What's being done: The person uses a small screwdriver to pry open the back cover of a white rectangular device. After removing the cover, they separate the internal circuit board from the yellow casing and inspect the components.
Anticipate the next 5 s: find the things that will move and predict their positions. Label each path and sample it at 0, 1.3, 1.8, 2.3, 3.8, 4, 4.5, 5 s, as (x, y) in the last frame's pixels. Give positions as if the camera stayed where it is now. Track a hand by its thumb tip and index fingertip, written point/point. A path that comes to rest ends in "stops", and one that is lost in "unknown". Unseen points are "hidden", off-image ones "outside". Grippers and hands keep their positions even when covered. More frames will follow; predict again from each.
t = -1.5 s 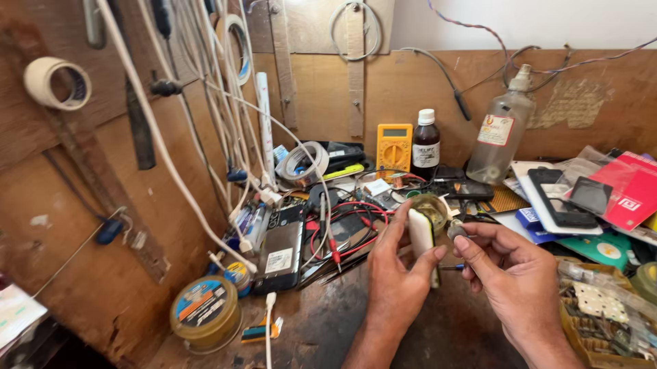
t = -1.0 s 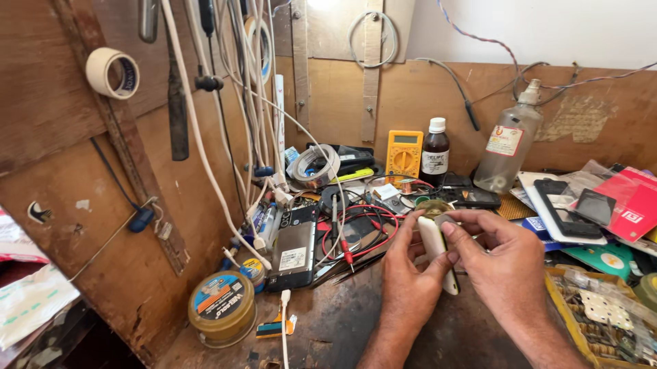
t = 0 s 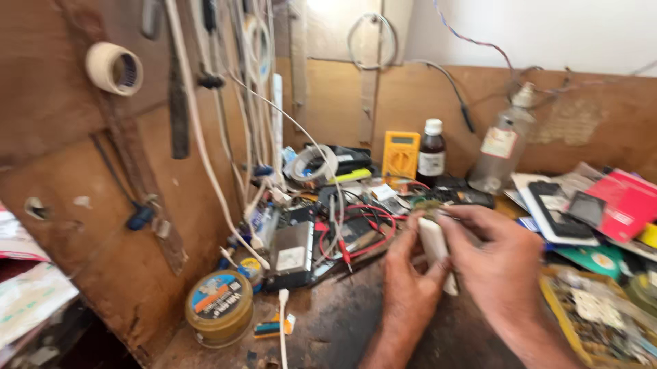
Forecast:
white rectangular device with yellow trim: (436, 251) (434, 244) (439, 246) (441, 251) (455, 254) (457, 255) (444, 251) (437, 251)
thin metal pry tool: (459, 230) (474, 238) (471, 234) (463, 237) (473, 239) (474, 242) (479, 242) (464, 233)
left hand: (455, 255)/(426, 212) (456, 260)/(429, 207) (459, 264)/(435, 210) (457, 268)/(438, 211) (467, 276)/(453, 218) (469, 275)/(458, 216) (461, 268)/(439, 212) (459, 266)/(423, 220)
right hand: (444, 219)/(447, 206) (458, 235)/(459, 216) (462, 237)/(461, 226) (460, 235)/(459, 233) (468, 238)/(474, 238) (472, 242)/(478, 243) (458, 242)/(463, 232) (454, 233)/(451, 231)

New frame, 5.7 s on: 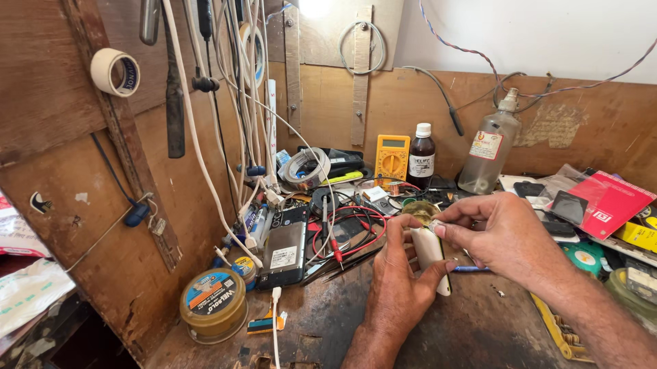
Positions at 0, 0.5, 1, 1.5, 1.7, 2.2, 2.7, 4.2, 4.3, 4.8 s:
white rectangular device with yellow trim: (430, 257) (428, 258) (424, 258) (427, 255) (431, 260) (433, 266) (432, 266) (434, 269) stops
thin metal pry tool: (439, 227) (437, 228) (435, 229) (446, 241) (449, 237) (428, 231) (429, 230) (429, 238) (432, 241) (419, 236)
left hand: (454, 264)/(418, 223) (454, 264)/(417, 225) (452, 263)/(413, 226) (449, 255)/(409, 222) (449, 256)/(411, 226) (449, 259)/(407, 230) (445, 254)/(407, 230) (448, 265)/(405, 234) stops
right hand: (435, 230)/(441, 225) (433, 229)/(441, 230) (431, 232)/(428, 226) (446, 244)/(442, 232) (449, 240)/(448, 231) (428, 231)/(428, 223) (424, 231)/(424, 218) (422, 235)/(424, 232) (422, 236)/(423, 234) (422, 237)/(416, 227)

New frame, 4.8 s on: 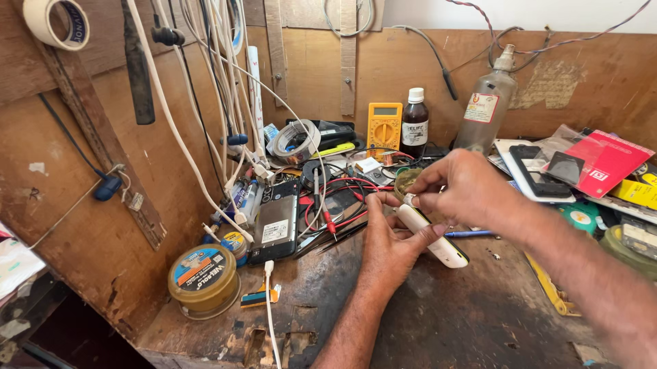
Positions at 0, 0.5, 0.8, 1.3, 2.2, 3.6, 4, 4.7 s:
thin metal pry tool: (414, 201) (424, 207) (421, 206) (438, 215) (434, 208) (459, 231) (461, 231) (470, 242)
left hand: (441, 227)/(398, 203) (439, 222)/(396, 201) (439, 221)/(396, 202) (436, 223)/(397, 203) (411, 215)/(402, 203) (412, 203)/(398, 203) (430, 217)/(415, 210) (427, 216)/(417, 214)
right hand: (416, 201)/(410, 192) (421, 209)/(421, 201) (419, 209)/(419, 203) (424, 212)/(423, 211) (423, 214)/(423, 204) (455, 241)/(447, 229) (449, 239)/(445, 229) (454, 248)/(453, 238)

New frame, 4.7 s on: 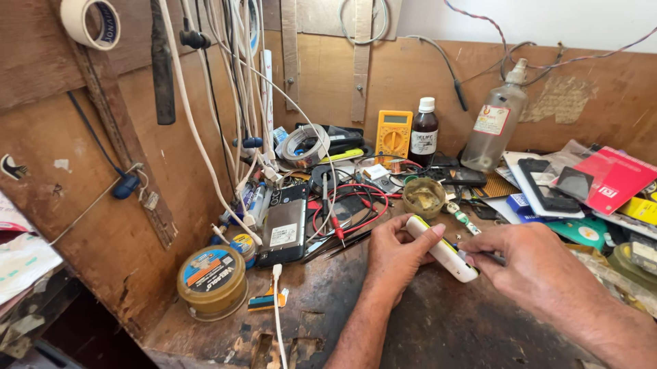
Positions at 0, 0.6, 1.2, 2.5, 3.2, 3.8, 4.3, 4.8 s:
white rectangular device with yellow trim: (442, 249) (440, 247) (433, 224) (446, 226) (460, 238) (461, 245) (468, 252) (469, 256)
thin metal pry tool: (483, 256) (469, 258) (477, 257) (528, 257) (523, 232) (525, 232) (519, 239) (528, 267)
left hand: (440, 227)/(428, 225) (443, 229)/(419, 208) (450, 220)/(414, 191) (468, 246)/(443, 200) (472, 258)/(460, 218) (470, 263)/(463, 225) (467, 268)/(470, 230) (456, 267)/(476, 224)
right hand: (466, 261)/(465, 251) (473, 270)/(470, 261) (475, 253)/(483, 249) (494, 242)/(497, 245) (482, 233)/(471, 221) (481, 238)/(472, 229) (480, 250)/(476, 234) (488, 260)/(480, 246)

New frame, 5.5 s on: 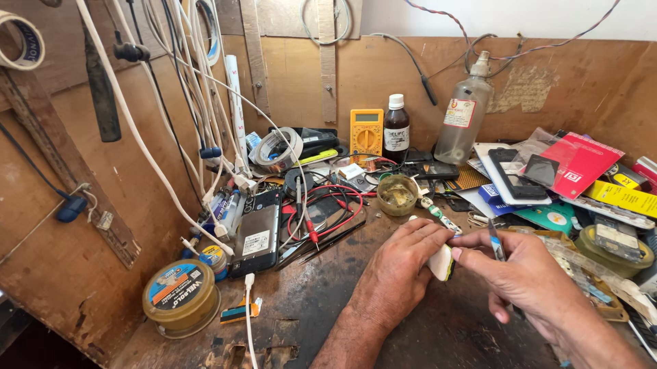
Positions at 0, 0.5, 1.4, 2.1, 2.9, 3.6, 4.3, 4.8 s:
white rectangular device with yellow trim: (440, 260) (441, 263) (424, 254) (423, 246) (399, 228) stops
thin metal pry tool: (497, 246) (493, 251) (476, 257) (485, 271) (442, 258) (436, 256) (426, 254) (420, 248)
left hand: (433, 269)/(450, 230) (429, 267)/(454, 229) (409, 255)/(434, 228) (442, 249)/(405, 207) (409, 223)/(372, 191) (410, 225)/(378, 186) stops
right hand: (458, 249)/(453, 253) (456, 254)/(449, 255) (440, 263)/(435, 255) (450, 272)/(444, 258) (438, 255)/(441, 246) (436, 255)/(436, 240) (427, 258)/(425, 242) (430, 267)/(423, 243)

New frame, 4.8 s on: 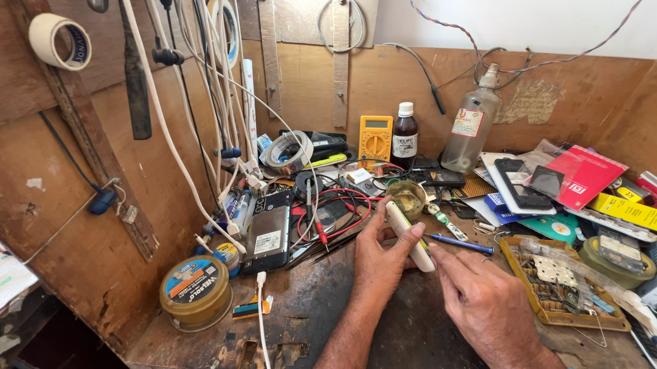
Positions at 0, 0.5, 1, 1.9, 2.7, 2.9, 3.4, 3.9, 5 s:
white rectangular device with yellow trim: (410, 237) (409, 237) (409, 238) (419, 245) (423, 250) (425, 254) stops
thin metal pry tool: (431, 252) (453, 275) (468, 256) (477, 264) (488, 262) (473, 256) (435, 242) (442, 238) (428, 230)
left hand: (421, 228)/(391, 196) (425, 233)/(388, 195) (416, 226)/(391, 203) (431, 246)/(401, 212) (432, 252)/(403, 212) (435, 256)/(405, 215) stops
right hand: (440, 272)/(435, 248) (441, 258)/(438, 257) (430, 257)/(427, 247) (446, 263)/(436, 266) (475, 248)/(455, 268) (471, 240)/(451, 255) (436, 240)/(439, 237) (443, 236)/(447, 235) (429, 230)/(427, 233)

